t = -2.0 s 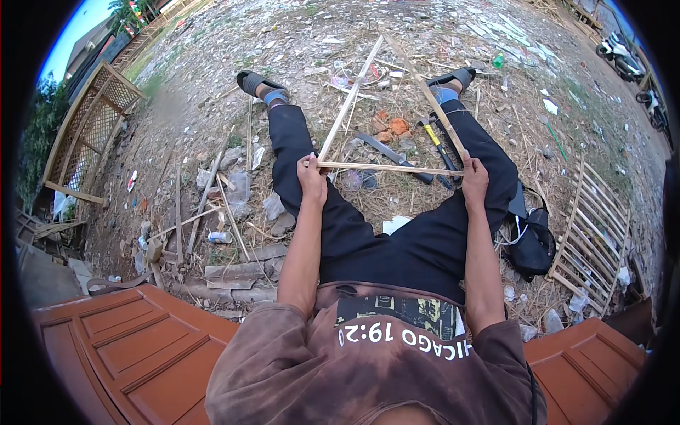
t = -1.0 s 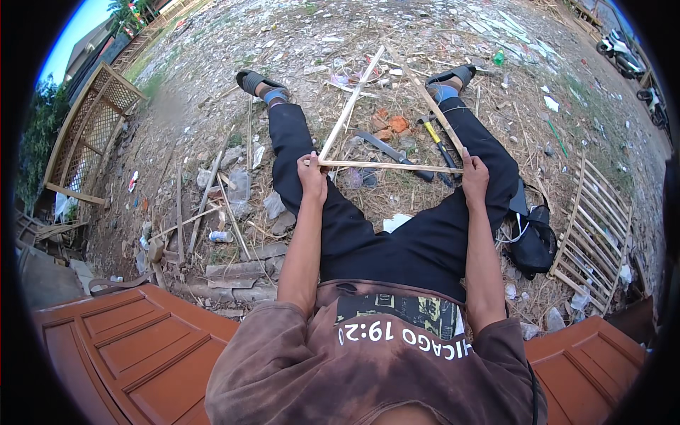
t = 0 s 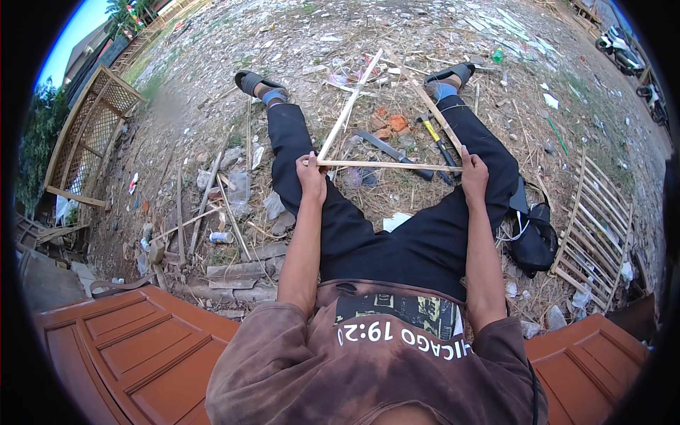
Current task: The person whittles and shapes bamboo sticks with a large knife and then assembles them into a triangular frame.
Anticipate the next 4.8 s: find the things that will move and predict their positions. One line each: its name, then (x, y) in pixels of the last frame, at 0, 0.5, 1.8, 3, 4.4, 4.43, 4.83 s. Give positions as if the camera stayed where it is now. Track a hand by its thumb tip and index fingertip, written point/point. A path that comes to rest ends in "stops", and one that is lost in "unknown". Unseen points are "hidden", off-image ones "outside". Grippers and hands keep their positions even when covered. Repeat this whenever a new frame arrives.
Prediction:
V-shaped joined bamboo frame: (351, 101) (351, 102) (349, 45) (360, 54) (371, 51) (367, 51) (333, 70)
single bamboo stick: (390, 165) (390, 165) (389, 125) (379, 126) (378, 134) (373, 133) (353, 145)
left hand: (311, 153)/(311, 154) (311, 153)/(310, 155) (302, 108)/(305, 108) (322, 110)/(303, 107) (248, 41)/(246, 44) (227, 62)/(221, 66) (288, 68)/(281, 63)
right hand: (465, 148)/(465, 165) (464, 147)/(464, 165) (485, 124)/(479, 130) (464, 133)/(464, 142) (463, 134)/(463, 138) (461, 133)/(461, 137) (448, 135)/(449, 140)

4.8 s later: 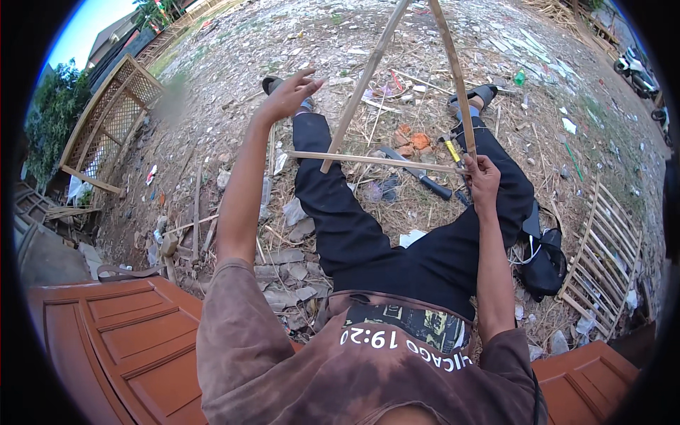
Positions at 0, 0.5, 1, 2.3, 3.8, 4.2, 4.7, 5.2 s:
V-shaped joined bamboo frame: (361, 85) (355, 90) (333, 87) (387, 82) (397, 122) (440, 192) (489, 158) (372, 37)
single bamboo stick: (376, 160) (388, 193) (398, 188) (439, 94) (440, 135) (444, 106) (443, 113) (437, 54)
left hand: (318, 80)/(311, 73) (369, 58)/(377, 66) (344, 53)/(350, 61) (384, 113)/(381, 108) (428, 80)/(406, 49) (475, 181)/(485, 142) (477, 162)/(486, 148) outside
right hand: (468, 156)/(468, 162) (467, 163)/(465, 165) (478, 165)/(483, 166) (473, 167)/(465, 186) (453, 170)/(442, 190) (446, 175)/(445, 175) (442, 156)/(449, 147) (454, 97)/(450, 103)

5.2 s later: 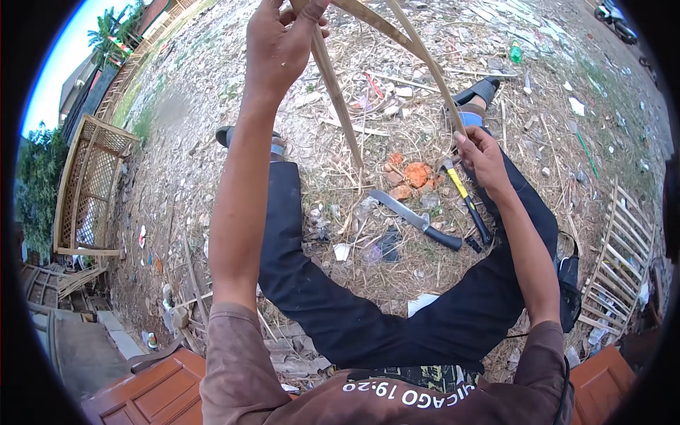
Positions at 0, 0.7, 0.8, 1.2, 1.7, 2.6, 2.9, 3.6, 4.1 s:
V-shaped joined bamboo frame: (330, 81) (333, 83) (334, 84) (339, 90) (354, 97) (377, 108) (376, 108) (373, 124) hidden
single bamboo stick: (433, 68) (385, 86) (383, 86) (383, 95) (400, 91) (436, 103) (438, 110) (444, 118) (446, 122)
left hand: (331, 2)/outside (349, 16)/(346, 8) (350, 18)/(347, 11) (349, 21)/(343, 13) (385, 15)/outside (436, 44)/(418, 28) (439, 41)/(424, 31) (439, 37)/(426, 29) (446, 43)/(434, 33)
right hand: (463, 133)/(457, 138) (424, 165)/(419, 172) (423, 165)/(417, 171) (414, 168)/(409, 172) (414, 156)/(408, 165) (445, 176)/(440, 185) (445, 178)/(442, 188) (470, 164)/(457, 172) (480, 56)/(471, 54)

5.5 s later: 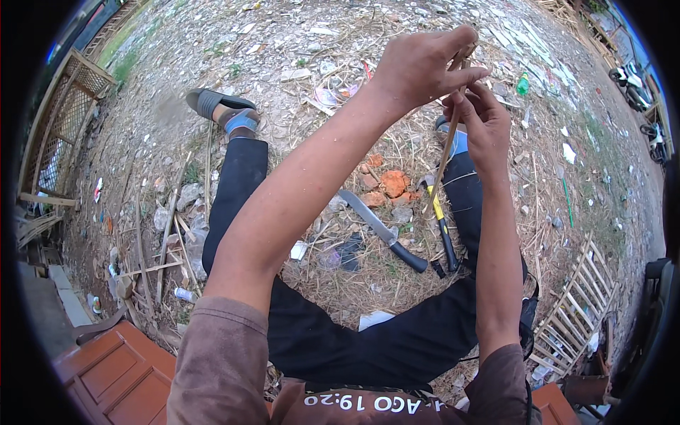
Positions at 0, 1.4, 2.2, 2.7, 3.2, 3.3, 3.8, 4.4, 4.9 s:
V-shaped joined bamboo frame: hidden (391, 102) (391, 102) (391, 102) (391, 102) (391, 102) (391, 102) (471, 88) (347, 96)
single bamboo stick: (450, 134) (456, 127) (456, 127) (456, 127) (456, 127) (456, 127) (456, 127) (497, 142) (527, 159)
left hand: (486, 80)/(468, 43) (261, 150)/(251, 128) (255, 197)/(227, 167) (252, 194)/(225, 166) (252, 194)/(224, 166) (252, 194)/(224, 166) (281, 178)/(275, 147) (478, 110)/(473, 73) outside
right hand: (453, 97)/(453, 81) (481, 177)/(495, 181) (471, 204)/(493, 189) (471, 203)/(494, 191) unknown

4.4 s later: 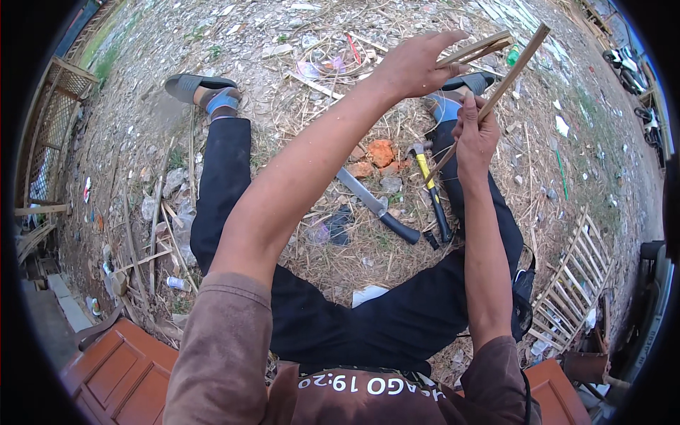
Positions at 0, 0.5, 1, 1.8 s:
V-shaped joined bamboo frame: (459, 54) (328, 65) (293, 106) (304, 134)
single bamboo stick: (488, 106) (521, 124) (452, 100) (351, 149)
left hand: (467, 72)/(460, 36) outside (348, 18)/(350, 46) (348, 55)/(352, 66)
right hand: (470, 100)/(459, 104) (512, 113)/(499, 110) (446, 111)/(445, 101) (367, 151)/(346, 145)

